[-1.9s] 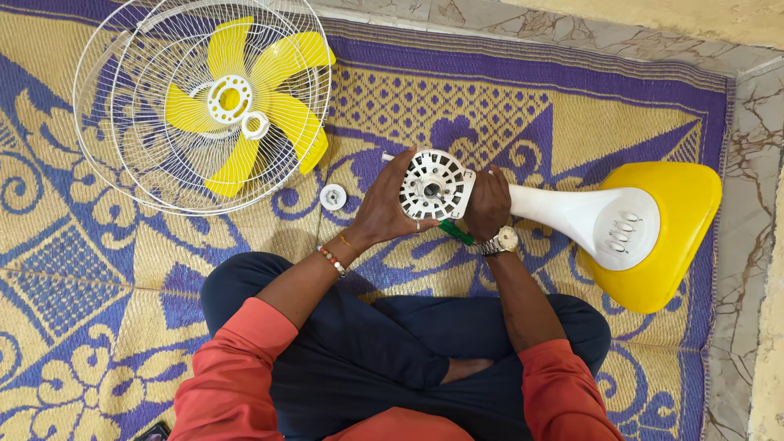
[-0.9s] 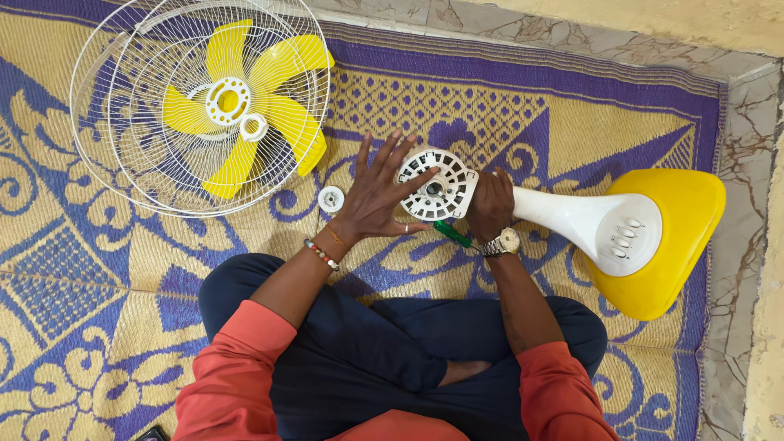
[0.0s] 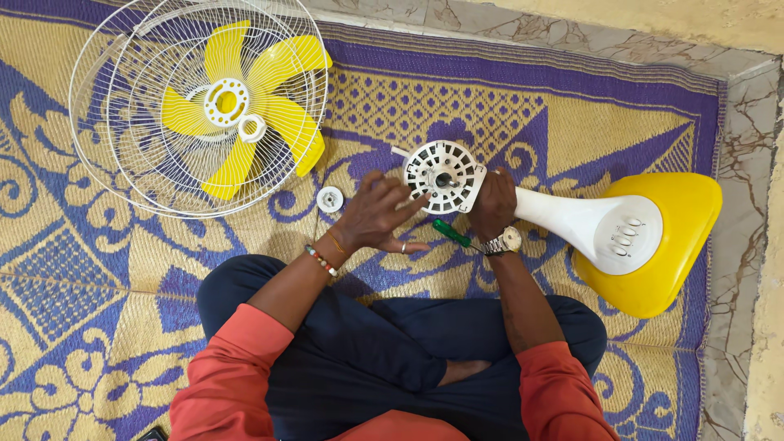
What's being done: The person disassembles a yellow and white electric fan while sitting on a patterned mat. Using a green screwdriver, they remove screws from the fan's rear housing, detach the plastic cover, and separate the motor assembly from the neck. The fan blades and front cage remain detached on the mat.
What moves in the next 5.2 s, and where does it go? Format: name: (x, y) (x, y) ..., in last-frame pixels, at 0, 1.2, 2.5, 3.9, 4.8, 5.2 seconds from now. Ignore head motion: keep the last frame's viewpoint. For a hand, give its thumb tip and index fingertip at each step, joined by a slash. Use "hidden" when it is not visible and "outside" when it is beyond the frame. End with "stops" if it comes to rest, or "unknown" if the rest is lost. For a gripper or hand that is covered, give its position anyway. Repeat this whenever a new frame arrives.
left hand: (428, 253)/(426, 193) (433, 245)/(431, 187) (434, 228)/(409, 150) (431, 227)/(406, 148) (433, 226)/(406, 150) (428, 226)/(406, 155)

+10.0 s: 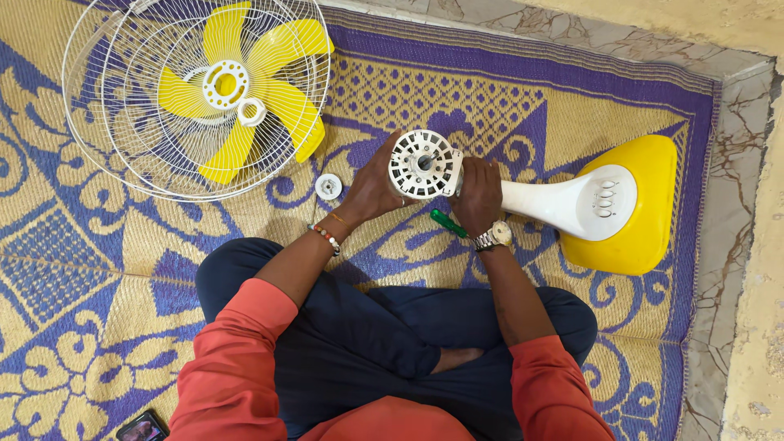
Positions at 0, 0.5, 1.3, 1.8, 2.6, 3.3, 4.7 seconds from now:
yellow and white fan body: (546, 202) (547, 202) (549, 200) (545, 198) (542, 198) (541, 200) (534, 225)
green screwdriver: (453, 225) (453, 225) (453, 225) (453, 225) (453, 225) (453, 225) (440, 235)
left hand: (422, 204)/(399, 131) (427, 207)/(400, 130) (426, 206)/(406, 134) (425, 208)/(407, 133) (426, 208)/(406, 135) (427, 209)/(405, 133) (421, 223)/(399, 150)
right hand: (450, 188)/(465, 160) (454, 184)/(464, 161) (455, 175)/(466, 166) (453, 176)/(465, 164) (449, 179)/(462, 168) (450, 184)/(461, 168) (439, 243)/(442, 225)

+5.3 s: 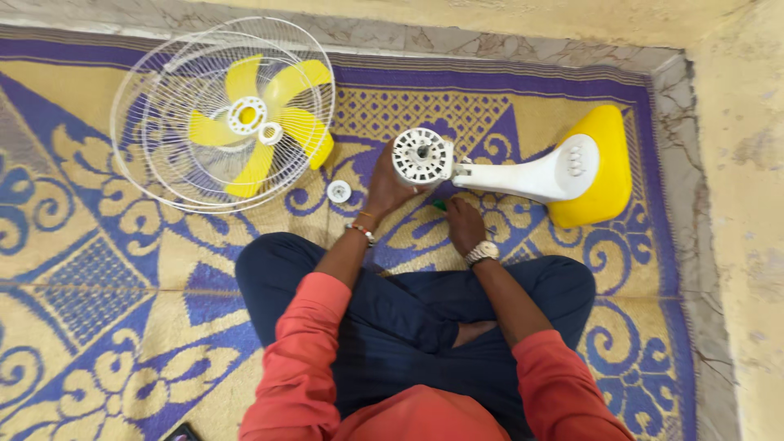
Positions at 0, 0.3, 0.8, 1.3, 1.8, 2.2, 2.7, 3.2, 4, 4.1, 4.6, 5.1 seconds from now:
green screwdriver: (443, 206) (451, 196) (465, 180) (476, 182) (463, 186) (462, 188) (465, 190) (466, 194) (430, 227) stops
left hand: (435, 186)/(410, 136) (438, 184)/(401, 131) (437, 181)/(399, 132) (435, 184)/(399, 136) (437, 192)/(399, 136) (437, 189)/(400, 137) (436, 192)/(401, 139) (439, 194)/(400, 146) (403, 180)/(406, 186) (404, 181)/(407, 184) stops
right hand: (446, 216)/(445, 202) (450, 204)/(452, 190) (465, 187)/(465, 180) (469, 174)/(475, 156) (454, 187)/(471, 160) (458, 192)/(478, 159) (466, 191)/(475, 161) (464, 198)/(475, 166) (427, 235)/(429, 223) (426, 234)/(426, 223) (442, 193)/(430, 199) (433, 182)/(432, 192)

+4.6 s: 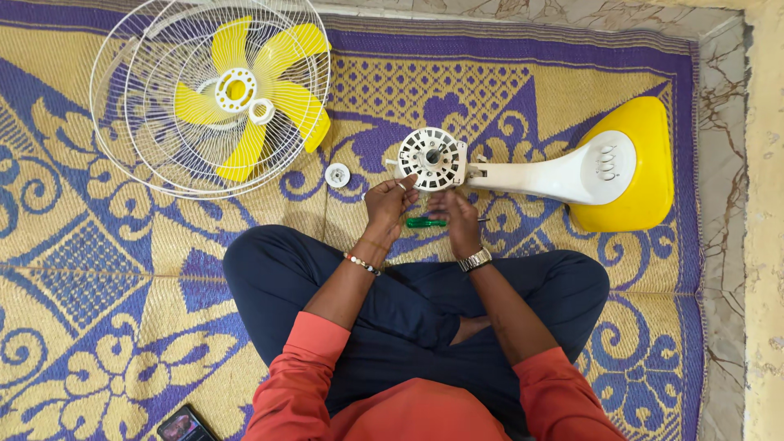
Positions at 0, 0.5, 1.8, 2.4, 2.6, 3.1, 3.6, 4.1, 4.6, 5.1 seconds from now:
right hand: (449, 194)/(434, 198) (439, 181)/(437, 191) (445, 185)/(442, 196) (443, 186)/(441, 198) (445, 186)/(442, 196) (444, 186)/(446, 193) stops

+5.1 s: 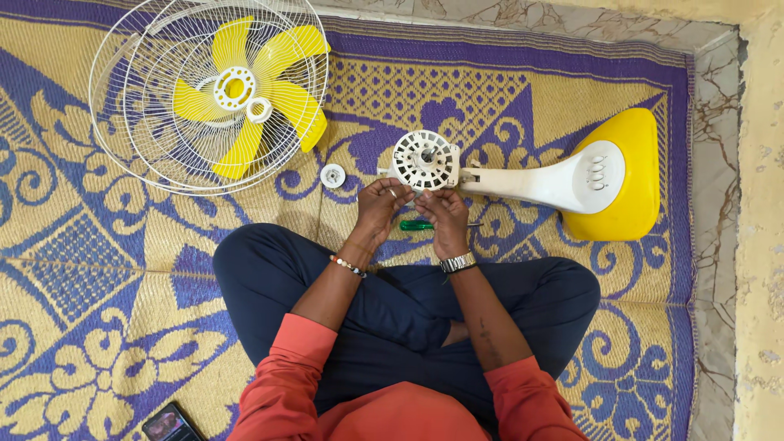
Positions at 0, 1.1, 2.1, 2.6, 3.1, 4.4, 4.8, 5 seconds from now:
left hand: (405, 187)/(402, 184) (410, 187)/(400, 186) (414, 184)/(399, 191) (408, 167)/(390, 172) (408, 164)/(393, 169) (406, 158)/(389, 163) stops
right hand: (427, 194)/(431, 192) (447, 190)/(445, 193) (439, 197)/(441, 199) (435, 196)/(438, 199) (434, 196)/(437, 198) (451, 192)/(452, 189) stops

